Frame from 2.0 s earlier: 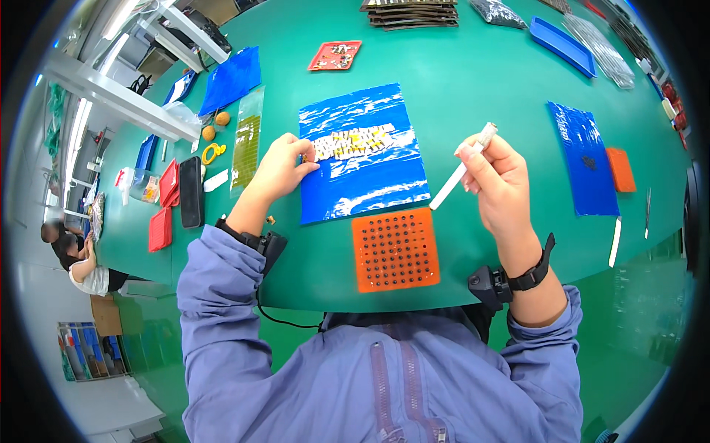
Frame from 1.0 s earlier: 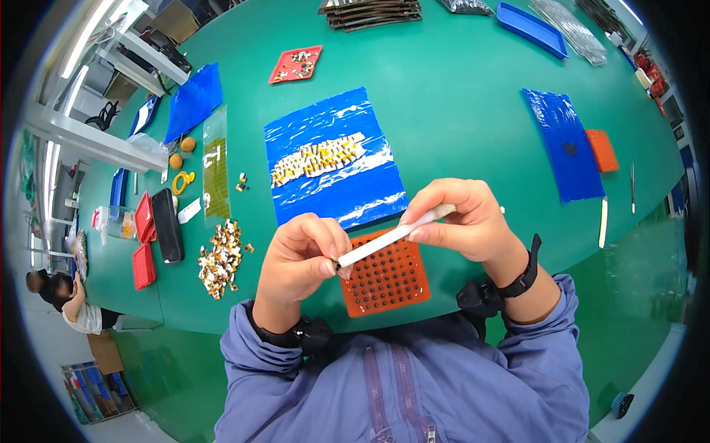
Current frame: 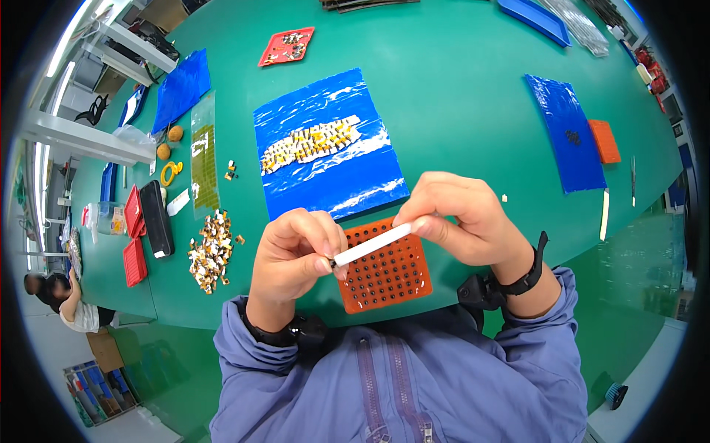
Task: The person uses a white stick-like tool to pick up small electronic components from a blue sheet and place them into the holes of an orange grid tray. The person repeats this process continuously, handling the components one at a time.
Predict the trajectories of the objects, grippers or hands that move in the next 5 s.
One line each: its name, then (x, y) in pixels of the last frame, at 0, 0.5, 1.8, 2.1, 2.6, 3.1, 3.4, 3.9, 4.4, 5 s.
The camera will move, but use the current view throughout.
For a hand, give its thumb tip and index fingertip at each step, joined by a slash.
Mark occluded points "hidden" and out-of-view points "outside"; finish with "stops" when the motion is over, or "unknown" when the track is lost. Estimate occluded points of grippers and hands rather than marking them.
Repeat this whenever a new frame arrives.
white stick tool: (390, 236) (389, 239) (432, 255) (456, 198) (447, 190) (452, 170) (452, 172) (412, 205) (394, 228) (388, 232)
small gold and white component: (332, 264) (329, 267) (353, 228) hidden hidden hidden hidden hidden hidden hidden
small gold and white component: hidden hidden hidden hidden hidden hidden hidden (313, 233) (327, 256) (329, 260)
left hand: (325, 263)/(318, 253) (325, 266)/(319, 256) (347, 229)/(343, 223) (279, 209)/(277, 204) (259, 202)/(254, 192) (355, 136)/(342, 128) (356, 132)/(342, 128) (305, 231)/(300, 224) (318, 254)/(314, 250) (322, 256)/(317, 252)
right hand: (410, 234)/(410, 223) (406, 230)/(406, 221) (410, 275)/(424, 253) (451, 198)/(456, 192) (441, 186)/(446, 184) (446, 161)/(450, 160) (445, 164)/(452, 166) (425, 210)/(421, 199) (414, 230)/(410, 217) (405, 229)/(404, 218)

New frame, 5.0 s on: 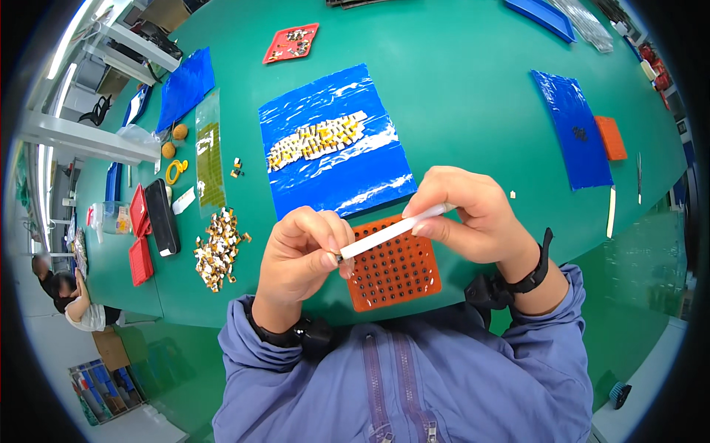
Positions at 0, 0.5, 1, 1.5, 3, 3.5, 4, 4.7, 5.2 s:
white stick tool: (397, 229) (394, 239) (392, 238) (456, 236) (468, 191) (463, 188) (414, 211) (401, 223) (402, 231)
small gold and white component: (338, 258) (341, 266) (338, 265) (330, 231) hidden hidden hidden hidden hidden
small gold and white component: hidden hidden hidden hidden hidden hidden (321, 230) (342, 252) (346, 258)
left hand: (330, 254)/(326, 249) (336, 267)/(329, 257) (334, 266)/(327, 259) (331, 231)/(323, 228) (328, 167)/(322, 154) (359, 135)/(350, 129) (314, 225)/(310, 221) (334, 248)/(325, 240) (339, 254)/(330, 248)
right hand: (415, 226)/(414, 214) (418, 234)/(414, 222) (417, 229)/(412, 222) (434, 256)/(448, 238) (460, 187)/(464, 189) (453, 182)/(456, 184) (434, 216)/(427, 196) (424, 215)/(418, 206) (422, 229)/(419, 216)

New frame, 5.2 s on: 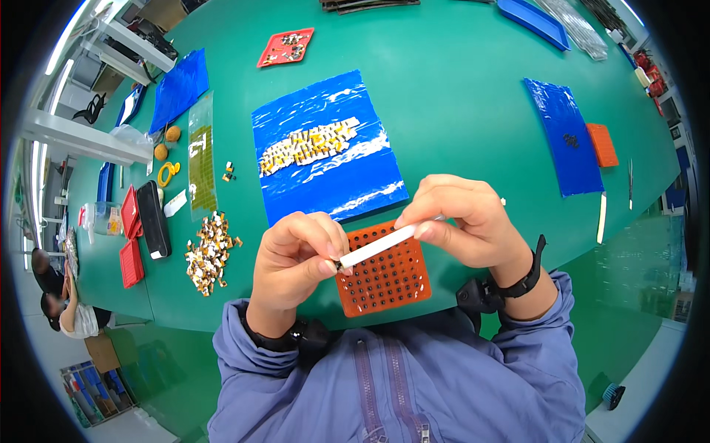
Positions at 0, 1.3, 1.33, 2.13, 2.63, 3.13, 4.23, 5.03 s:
white stick tool: (393, 238) (395, 253) (395, 253) (445, 273) (444, 274) (451, 191) (450, 190) (394, 228)
small gold and white component: (337, 265) (339, 272) (339, 272) (333, 222) (335, 222) hidden hidden hidden
small gold and white component: hidden hidden hidden hidden hidden hidden (341, 195) (326, 255)
left hand: (331, 261)/(321, 255) (337, 273)/(329, 263) (338, 272)/(329, 263) (327, 226)/(323, 216) (325, 220)/(324, 212) (211, 236)/(205, 230) (338, 191)/(331, 187) (316, 251)/(312, 244)
right hand: (413, 237)/(410, 224) (413, 238)/(403, 243) (413, 238)/(403, 243) (418, 283)/(438, 268) (419, 293)/(437, 267) (440, 193)/(446, 188) (452, 195)/(453, 184) (418, 232)/(412, 214)

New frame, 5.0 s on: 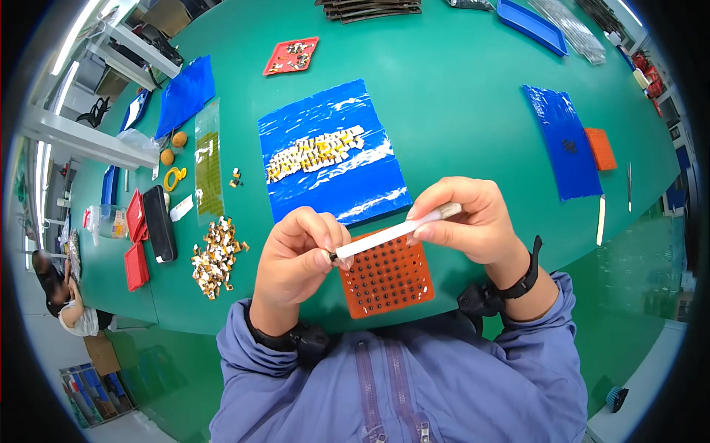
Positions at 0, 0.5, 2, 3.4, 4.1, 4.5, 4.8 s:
white stick tool: (398, 230) (396, 235) (391, 250) (468, 180) (456, 156) (452, 164) (440, 177)
left hand: (324, 252)/(320, 246) (328, 256)/(321, 250) (334, 264)/(329, 258) (261, 229)/(256, 226) (345, 151)/(340, 142) (357, 148)/(355, 140) (350, 174)/(341, 170)
right hand: (420, 235)/(415, 217) (415, 231)/(411, 222) (416, 243)/(413, 237) (478, 161)/(475, 162) (462, 137)/(458, 138) (455, 145)/(455, 145) (451, 178)/(449, 167)

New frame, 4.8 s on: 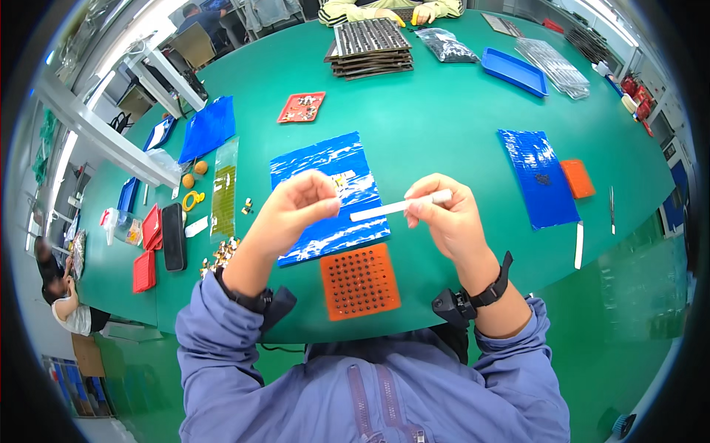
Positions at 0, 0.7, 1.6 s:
white stick tool: (402, 206) (372, 244) (367, 257)
small gold and white component: (338, 204) (322, 262) (323, 272)
left hand: (335, 205)/(329, 201) (315, 258)/(312, 256) (314, 267)/(311, 266)
right hand: (410, 206)/(409, 198) (386, 242)/(382, 235) (381, 249)/(380, 244)

